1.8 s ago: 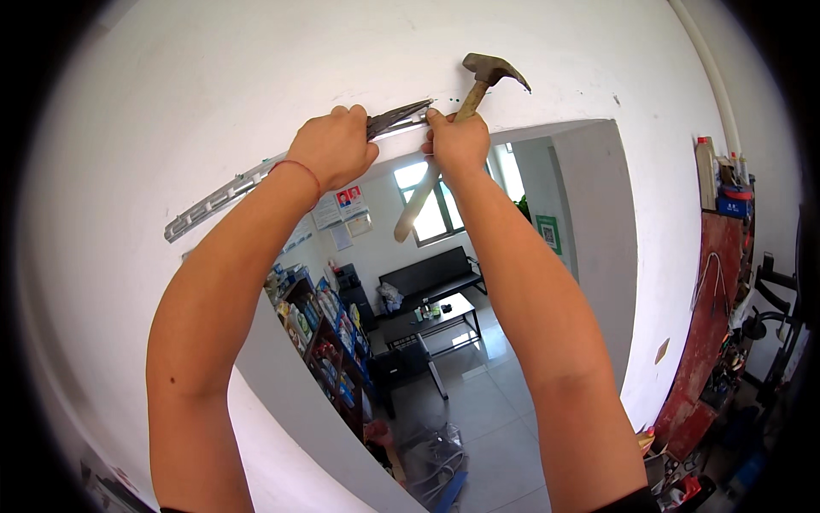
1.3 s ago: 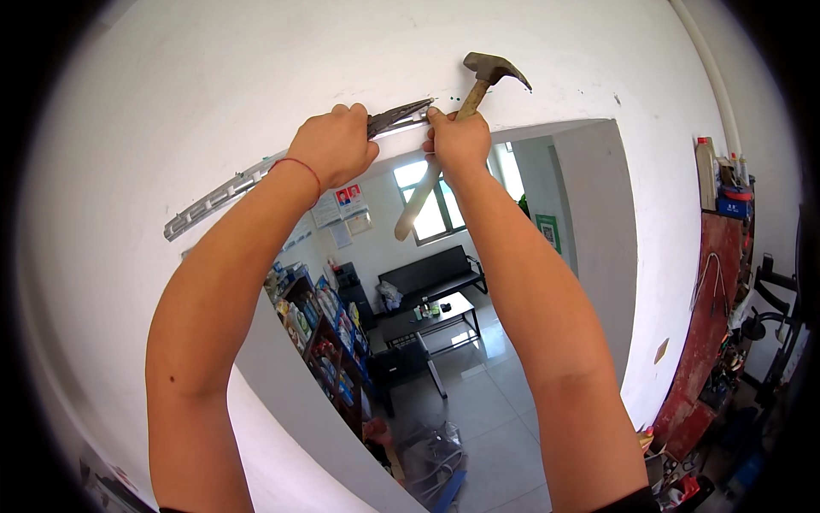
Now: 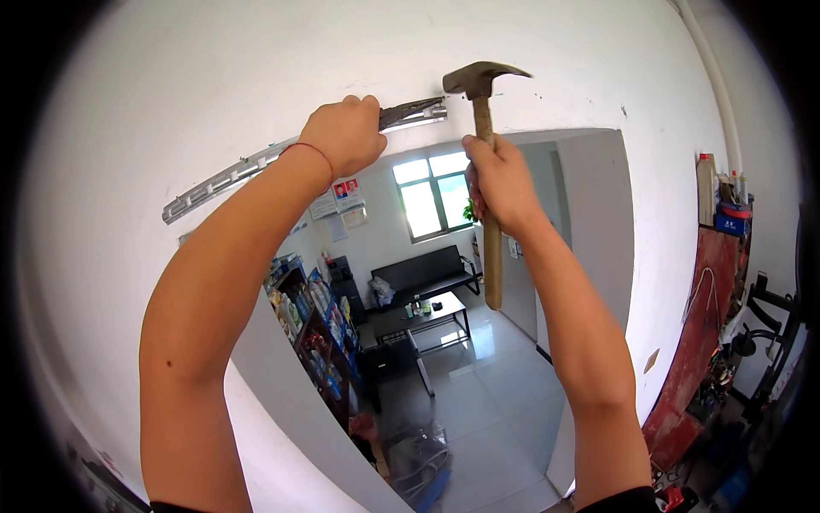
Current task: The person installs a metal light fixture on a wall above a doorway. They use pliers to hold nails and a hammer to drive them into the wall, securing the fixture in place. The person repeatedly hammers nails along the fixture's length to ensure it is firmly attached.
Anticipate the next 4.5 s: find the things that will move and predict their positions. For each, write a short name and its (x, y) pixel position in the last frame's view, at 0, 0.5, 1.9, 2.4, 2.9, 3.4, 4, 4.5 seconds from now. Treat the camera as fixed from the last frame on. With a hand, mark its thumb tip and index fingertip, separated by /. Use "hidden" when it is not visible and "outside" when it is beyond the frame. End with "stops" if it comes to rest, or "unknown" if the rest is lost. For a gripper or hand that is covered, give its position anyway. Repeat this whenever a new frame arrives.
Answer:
claw hammer with wooden handle: (484, 133) (481, 134) (521, 116) (533, 167) (520, 146) (552, 117) (509, 121) (502, 123)
needle-nose pliers: (392, 114) (395, 114) (396, 117) (370, 118) (386, 101) (388, 104) (382, 103) (376, 96)
left hand: (374, 135)/(361, 125) (374, 132)/(360, 123) (372, 133)/(361, 125) (348, 136)/(338, 124) (386, 121)/(360, 115) (384, 119)/(360, 115) (381, 117)/(354, 114) (385, 113)/(351, 112)
right hand: (470, 140)/(470, 164) (465, 145)/(477, 165) (481, 143)/(486, 166) (510, 181)/(513, 203) (509, 154)/(508, 183) (520, 123)/(518, 143) (487, 132)/(490, 150) (487, 124)/(484, 150)

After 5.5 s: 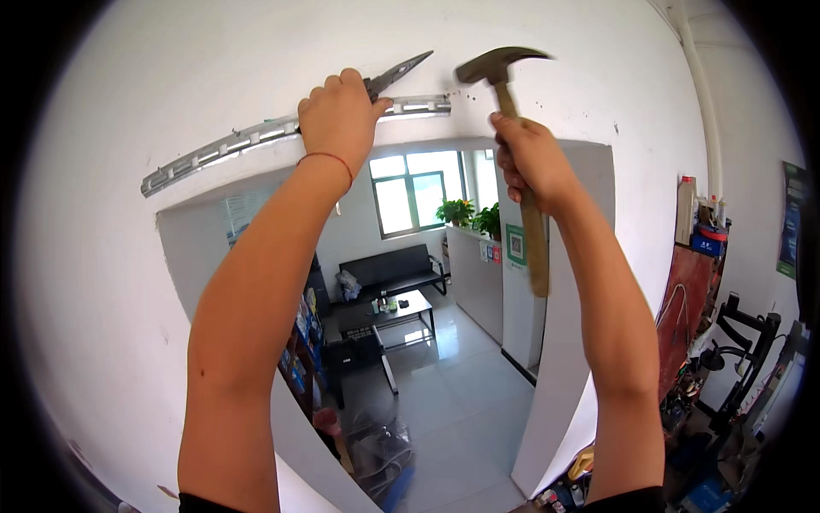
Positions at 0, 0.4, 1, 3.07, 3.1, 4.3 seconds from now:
claw hammer with wooden handle: (511, 121) (568, 97) (535, 116) (489, 124) (504, 121) (496, 450)
needle-nose pliers: (379, 85) (383, 85) (382, 84) (381, 90) (381, 92) (356, 103)
left hand: (385, 102)/(353, 99) (389, 103)/(354, 100) (389, 101)/(355, 98) (385, 105)/(356, 100) (381, 107)/(353, 102) (354, 122)/(330, 110)
right hand: (494, 115)/(507, 144) (544, 89)/(538, 134) (494, 127)/(490, 151) (471, 141)/(464, 159) (477, 134)/(468, 153) (482, 458)/(483, 469)

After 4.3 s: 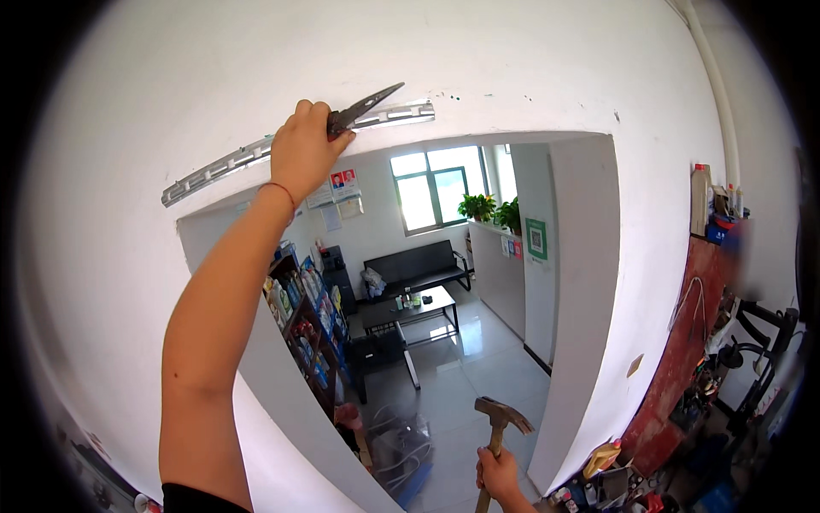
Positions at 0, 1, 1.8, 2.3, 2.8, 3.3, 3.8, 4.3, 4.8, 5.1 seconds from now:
claw hammer with wooden handle: (496, 442) outside (483, 506) (474, 494) (461, 478) (443, 453) (315, 134) (322, 103) stops
needle-nose pliers: (347, 117) outside (430, 506) (452, 504) (416, 485) (470, 434) (528, 150) (498, 123) (502, 127) (495, 129)
left hand: (347, 134)/(325, 125) outside outside (442, 510)/outside (420, 487)/(441, 494) (451, 448)/(474, 434) (337, 139)/(337, 146) (337, 106)/(329, 109) (332, 105)/(325, 109) (331, 105)/(322, 111)
right hand: (481, 449)/(482, 460) outside outside outside outside/(466, 503) (474, 478)/(460, 450) (554, 176)/(543, 166) (518, 138)/(519, 128) (526, 155)/(516, 149) (507, 150)/(513, 145)

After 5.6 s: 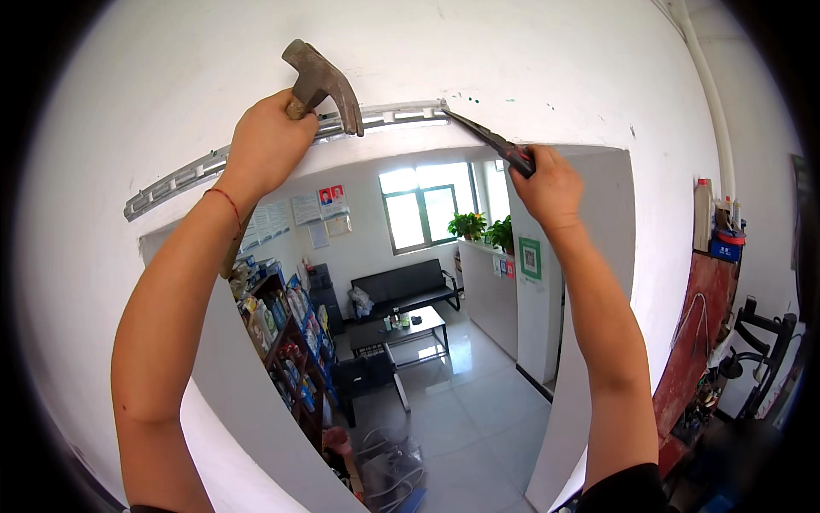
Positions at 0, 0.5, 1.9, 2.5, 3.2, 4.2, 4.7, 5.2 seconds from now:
claw hammer with wooden handle: (296, 110) (305, 116) outside outside outside outside outside outside
needle-nose pliers: (505, 149) (509, 145) outside outside outside outside outside hidden
left hand: (311, 114)/(303, 120) (310, 123)/(306, 122) outside outside outside outside outside outside
right hand: (514, 164)/(527, 150) (525, 168)/(528, 161) outside outside outside outside outside unknown

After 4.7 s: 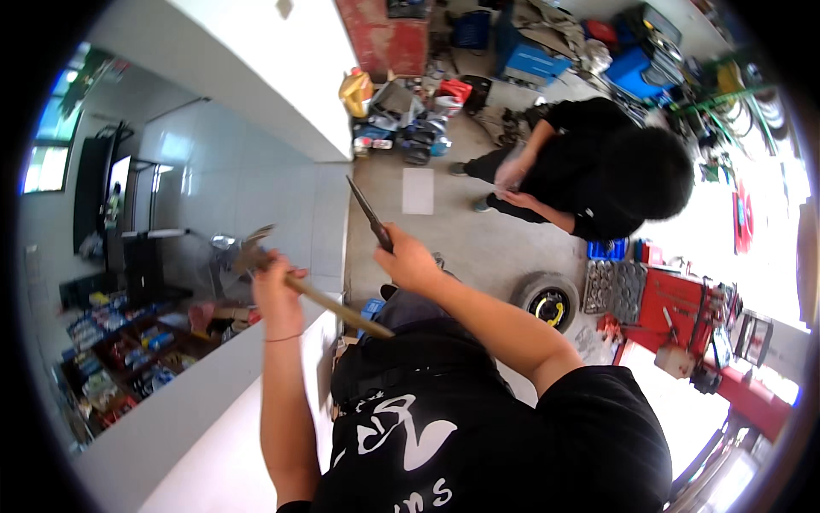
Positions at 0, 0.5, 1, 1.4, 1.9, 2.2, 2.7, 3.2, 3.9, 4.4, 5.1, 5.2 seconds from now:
claw hammer with wooden handle: (297, 283) (313, 321) (277, 368) (301, 345) (299, 318) (300, 320) (299, 328) (295, 329) (315, 363) (296, 353) (178, 284) (151, 318)
needle-nose pliers: (377, 226) (504, 291) (463, 239) (460, 230) (435, 234) (426, 236) (435, 245) (452, 270) (285, 296) (249, 339) (262, 438) (262, 442)
small metal nail: hidden hidden hidden hidden hidden hidden hidden hidden (224, 246) (170, 307) (206, 374) (210, 385)
left hand: (277, 256)/(276, 252) (320, 328)/(317, 329) (274, 336)/(274, 334) (312, 327)/(313, 330) (314, 298)/(316, 294) (318, 305)/(316, 291) (314, 319)/(308, 305) (311, 326)/(303, 318) (321, 296)/(344, 285) (276, 334)/(304, 340) (302, 475)/(321, 474) (299, 485)/(321, 481)
right hand: (381, 251)/(384, 236) (499, 300)/(505, 299) (467, 266)/(461, 250) (457, 257)/(454, 243) (433, 261)/(431, 252) (425, 267)/(422, 258) (435, 284)/(430, 275) (447, 301)/(449, 293) (327, 343)/(317, 316) (333, 385)/(306, 354) (213, 377)/(199, 343) (196, 397)/(191, 374)

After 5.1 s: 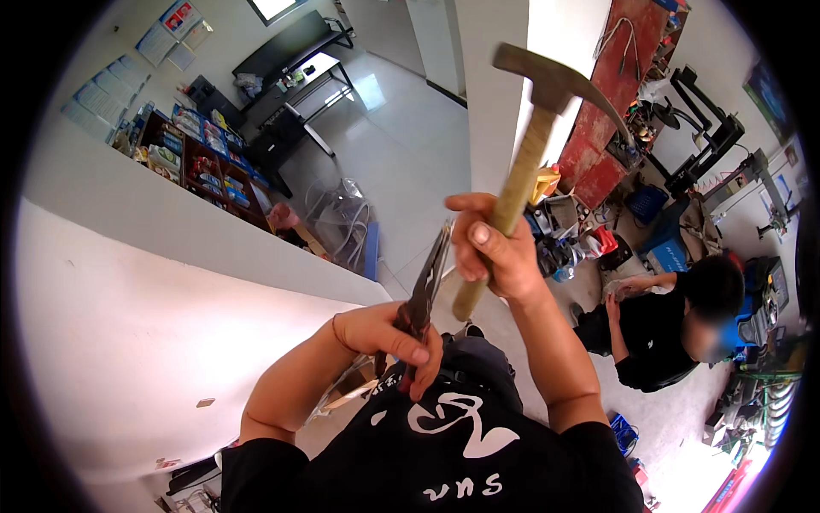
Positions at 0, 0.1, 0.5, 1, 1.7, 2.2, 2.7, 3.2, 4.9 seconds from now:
claw hammer with wooden handle: (525, 167) (495, 156) (463, 173) (468, 176) (515, 176) (502, 137) (444, 221) (459, 213) (432, 198)
needle-nose pliers: (419, 305) (415, 308) (385, 301) (392, 295) (402, 278) (275, 226) hidden hidden hidden
small metal nail: (450, 223) (442, 231) (409, 227) (415, 222) (439, 217) (321, 130) hidden hidden hidden
left hand: (425, 359)/(417, 379) (413, 365)/(409, 385) (382, 343)/(393, 373) (391, 338)/(397, 366) (403, 318)/(396, 304) (285, 263)/(251, 240) unknown
right hand: (472, 227)/(450, 205) (451, 221)/(429, 211) (422, 220)/(413, 219) (432, 216)/(418, 214) (445, 213)/(434, 204) (449, 158)/(437, 155) (435, 258)/(437, 261) (446, 247)/(447, 250) (427, 234)/(428, 240)

